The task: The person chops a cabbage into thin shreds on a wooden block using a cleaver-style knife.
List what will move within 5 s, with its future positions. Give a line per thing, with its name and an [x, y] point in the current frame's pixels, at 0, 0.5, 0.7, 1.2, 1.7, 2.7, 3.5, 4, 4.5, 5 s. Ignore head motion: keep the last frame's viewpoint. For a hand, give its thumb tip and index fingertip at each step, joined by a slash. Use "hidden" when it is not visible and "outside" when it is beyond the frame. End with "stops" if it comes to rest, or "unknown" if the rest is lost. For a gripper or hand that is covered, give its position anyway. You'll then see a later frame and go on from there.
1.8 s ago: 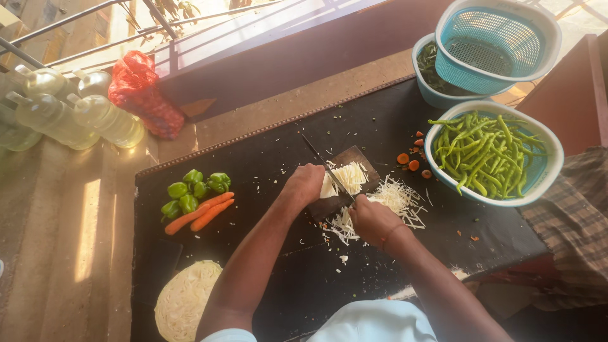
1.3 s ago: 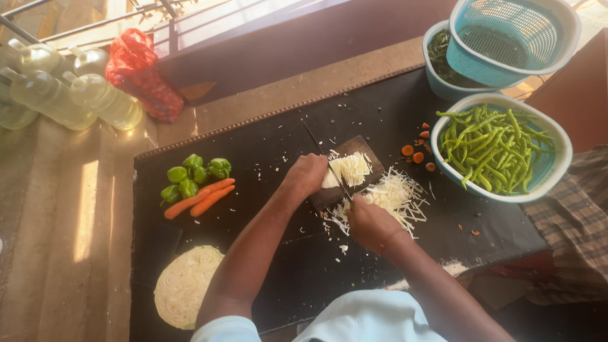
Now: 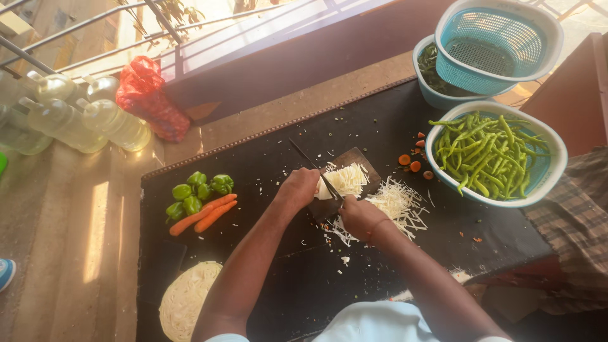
long cleaver-style knife: [318, 173] [326, 173] [314, 167] [326, 178] [320, 181] [314, 169] [308, 163] [309, 168] [314, 174] [316, 182]
right hand: [346, 210]/[355, 211] [352, 215]/[362, 217] [341, 205]/[351, 208] [352, 215]/[362, 216] [345, 224]/[356, 225] [340, 204]/[351, 206] [338, 204]/[345, 209] [334, 203]/[344, 207] [342, 212]/[353, 214] [338, 219]/[349, 223]

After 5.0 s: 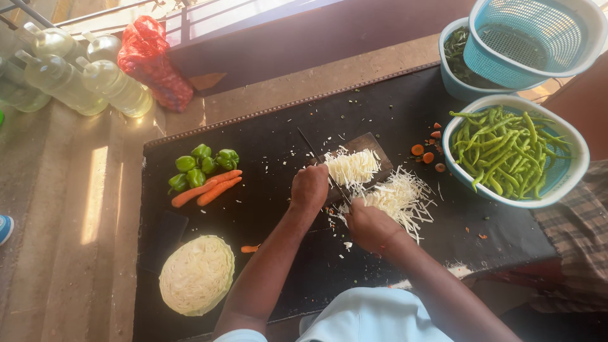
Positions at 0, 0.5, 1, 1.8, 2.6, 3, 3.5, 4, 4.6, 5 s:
long cleaver-style knife: [327, 171] [321, 166] [394, 154] [369, 178] [391, 183] [397, 174] [395, 169] [417, 155] [547, 107] [388, 164]
large cabbage half: [197, 275] [197, 275] [197, 275] [197, 275] [212, 241] [337, 166] [349, 166] stops
loose cabbage leaf: hidden hidden hidden hidden hidden [283, 147] [283, 147] [330, 106] [442, 83] [430, 94]
bunch of shredded cabbage: [354, 166] [354, 166] [375, 181] [378, 213] stops
left hand: [320, 174]/[321, 177] [317, 178]/[318, 175] [372, 171]/[361, 148] [235, 241]/[200, 235] [216, 250]/[185, 252] [345, 182]/[350, 171] [304, 141]/[289, 117] [310, 121]/[303, 112] [416, 102]/[399, 88] [346, 198]/[366, 149]
right hand: [347, 211]/[357, 216] [346, 207]/[353, 213] [410, 210]/[420, 220] [389, 237]/[381, 243] [396, 231]/[390, 232] [399, 227]/[396, 231] [399, 228]/[398, 234] [402, 223]/[405, 217] [458, 186]/[461, 186] [393, 217]/[400, 222]

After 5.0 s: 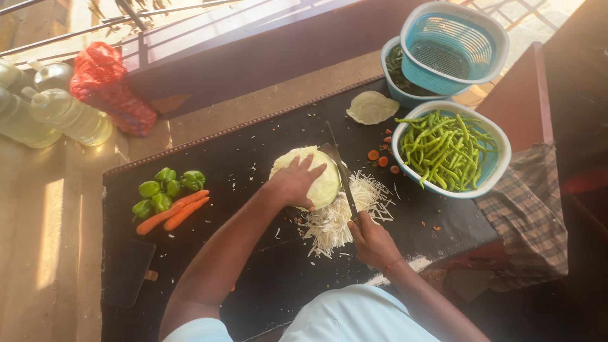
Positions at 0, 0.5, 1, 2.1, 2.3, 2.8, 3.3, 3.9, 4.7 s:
long cleaver-style knife: [343, 176] [337, 173] [328, 172] [317, 167] [322, 171] [319, 167] [359, 163] [378, 166] [370, 169]
large cabbage half: [306, 178] [300, 179] [296, 178] [292, 179] [294, 183] [296, 182] stops
left hand: [308, 209]/[323, 163] [302, 192]/[317, 163] [300, 194]/[319, 162] [298, 193]/[314, 164] [300, 196]/[316, 164] [300, 194]/[316, 163] [321, 162]/[345, 151] [343, 182]/[348, 179] [326, 173]/[318, 160]
right hand: [351, 223]/[358, 227] [349, 216]/[357, 220] [342, 213]/[352, 213] [330, 203]/[339, 205] [339, 202]/[348, 209] [333, 202]/[340, 207] [369, 210]/[374, 221] [382, 215]/[385, 225] [378, 220]/[382, 229]

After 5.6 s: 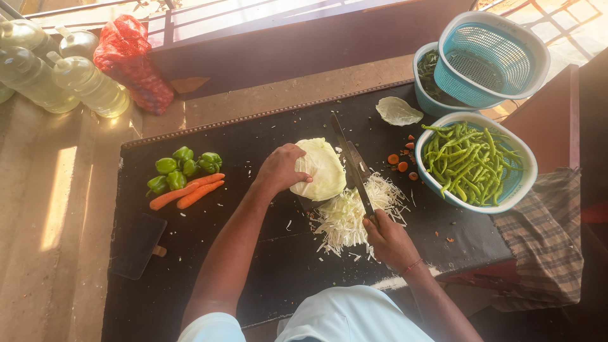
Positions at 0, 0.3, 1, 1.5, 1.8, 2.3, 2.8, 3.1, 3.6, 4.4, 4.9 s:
long cleaver-style knife: [353, 169] [337, 165] [320, 165] [316, 164] [311, 163] [311, 161] [315, 161] [315, 161] [324, 168] [323, 191] [322, 190]
large cabbage half: [315, 169] [314, 167] [314, 166] [312, 164] [308, 163] [312, 166] [321, 171] [321, 172] [326, 168] [323, 188] [318, 186]
left hand: [311, 182]/[304, 151] [310, 178]/[314, 144] [308, 182]/[305, 154] [308, 180]/[301, 150] [304, 178]/[299, 150] [309, 182]/[302, 153] [316, 189]/[304, 163] [315, 185]/[301, 160] [317, 182]/[305, 154] [315, 198]/[297, 165] [305, 199]/[284, 168]
right hand: [365, 221]/[371, 228] [352, 216]/[362, 219] [338, 218]/[351, 220] [333, 216]/[345, 218] [327, 214]/[339, 216] [323, 209]/[333, 207] [326, 211]/[337, 213] [328, 213]/[341, 214] [335, 217]/[346, 224] [335, 233]/[347, 239] [336, 239]/[348, 242]

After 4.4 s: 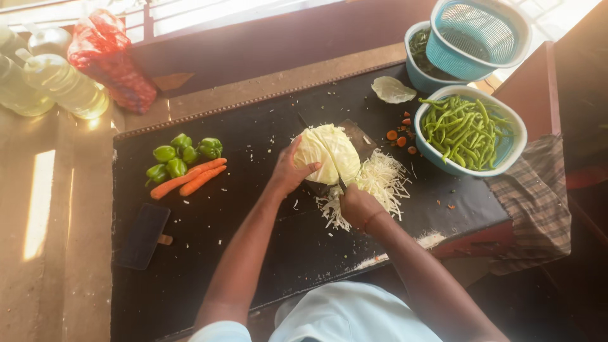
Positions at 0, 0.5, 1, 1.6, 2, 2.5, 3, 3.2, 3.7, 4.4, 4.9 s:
long cleaver-style knife: [328, 157] [325, 158] [333, 149] [385, 145] [372, 156] [352, 123] [352, 146] [347, 124] [352, 137] [346, 130] [348, 132]
large cabbage half: [327, 155] [323, 151] [347, 149] [348, 137] [350, 146] [346, 137] [349, 147] [350, 137] [349, 141] stops
cabbage quarter wedge: hidden hidden [269, 204] [281, 202] stops
left hand: [320, 165]/[300, 136] [311, 165]/[288, 137] [263, 212]/[249, 184] [342, 154]/[336, 125] [335, 146]/[355, 126] [330, 151]/[343, 132] [334, 141]/[343, 134] [330, 147]/[339, 135] [330, 150]/[339, 133] stops
right hand: [342, 196]/[353, 202] [342, 203]/[353, 207] [351, 197]/[360, 201] [380, 200]/[387, 212] [376, 192]/[384, 194] [365, 172]/[372, 169] [361, 179]/[367, 177] [364, 174]/[369, 173] [362, 172]/[368, 173] [361, 169]/[366, 171] [364, 169]/[371, 172]

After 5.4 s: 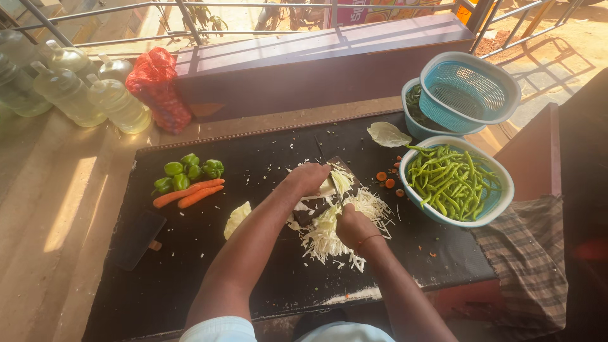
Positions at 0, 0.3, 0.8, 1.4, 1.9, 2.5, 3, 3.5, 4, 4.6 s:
right hand: [339, 210]/[348, 215] [343, 212]/[353, 217] [339, 202]/[347, 206] [342, 216]/[352, 221] [336, 205]/[343, 209] [340, 210]/[347, 212] [335, 208]/[343, 214] [337, 207]/[344, 213] [332, 200]/[341, 206] [340, 206]/[347, 212]

